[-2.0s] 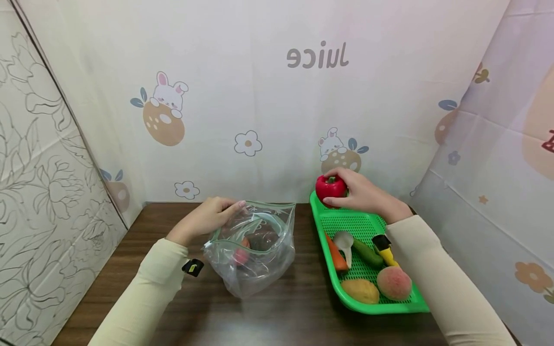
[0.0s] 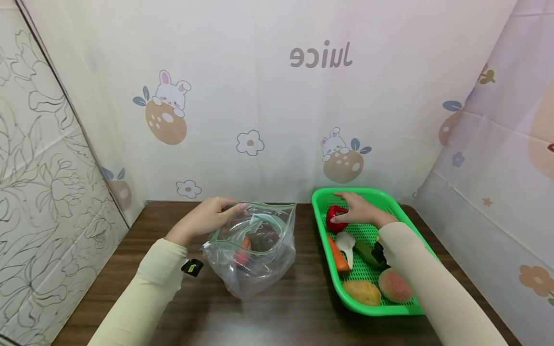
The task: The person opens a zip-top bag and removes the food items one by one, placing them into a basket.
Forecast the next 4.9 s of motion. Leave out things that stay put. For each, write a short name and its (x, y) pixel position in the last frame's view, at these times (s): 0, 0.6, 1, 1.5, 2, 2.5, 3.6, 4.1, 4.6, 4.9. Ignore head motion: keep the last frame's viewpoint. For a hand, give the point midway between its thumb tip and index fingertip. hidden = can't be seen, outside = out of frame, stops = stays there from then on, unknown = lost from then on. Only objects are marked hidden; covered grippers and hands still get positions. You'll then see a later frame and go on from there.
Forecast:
pink-red apple: (242, 252) (242, 252) (242, 252) (242, 252) (242, 252) (242, 252) hidden (243, 241) (246, 240) (247, 232)
right hand: (342, 206) (330, 200) (304, 206) (271, 232) (257, 248) (261, 254) (246, 253) (247, 254) (250, 238) (251, 236)

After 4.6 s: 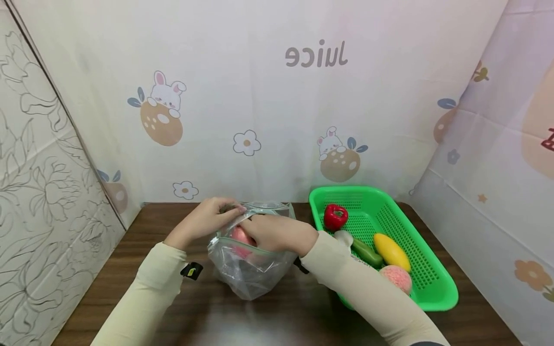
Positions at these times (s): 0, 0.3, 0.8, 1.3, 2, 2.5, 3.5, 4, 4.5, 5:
pink-red apple: (242, 240) (243, 232) (250, 219) (261, 210) (310, 195) (356, 199) (366, 217) (367, 221) stops
clear zip-top bag with green print: (251, 254) (251, 255) (244, 258) (244, 251) (245, 247) (246, 247) (247, 237) stops
left hand: (252, 214) (251, 209) (242, 213) (244, 215) (244, 216) (245, 216) (248, 218) (250, 224) (251, 228) (259, 237)
right hand: (247, 239) (248, 236) (256, 223) (270, 211) (319, 195) (364, 197) (374, 213) (374, 216) (371, 217) (376, 210)

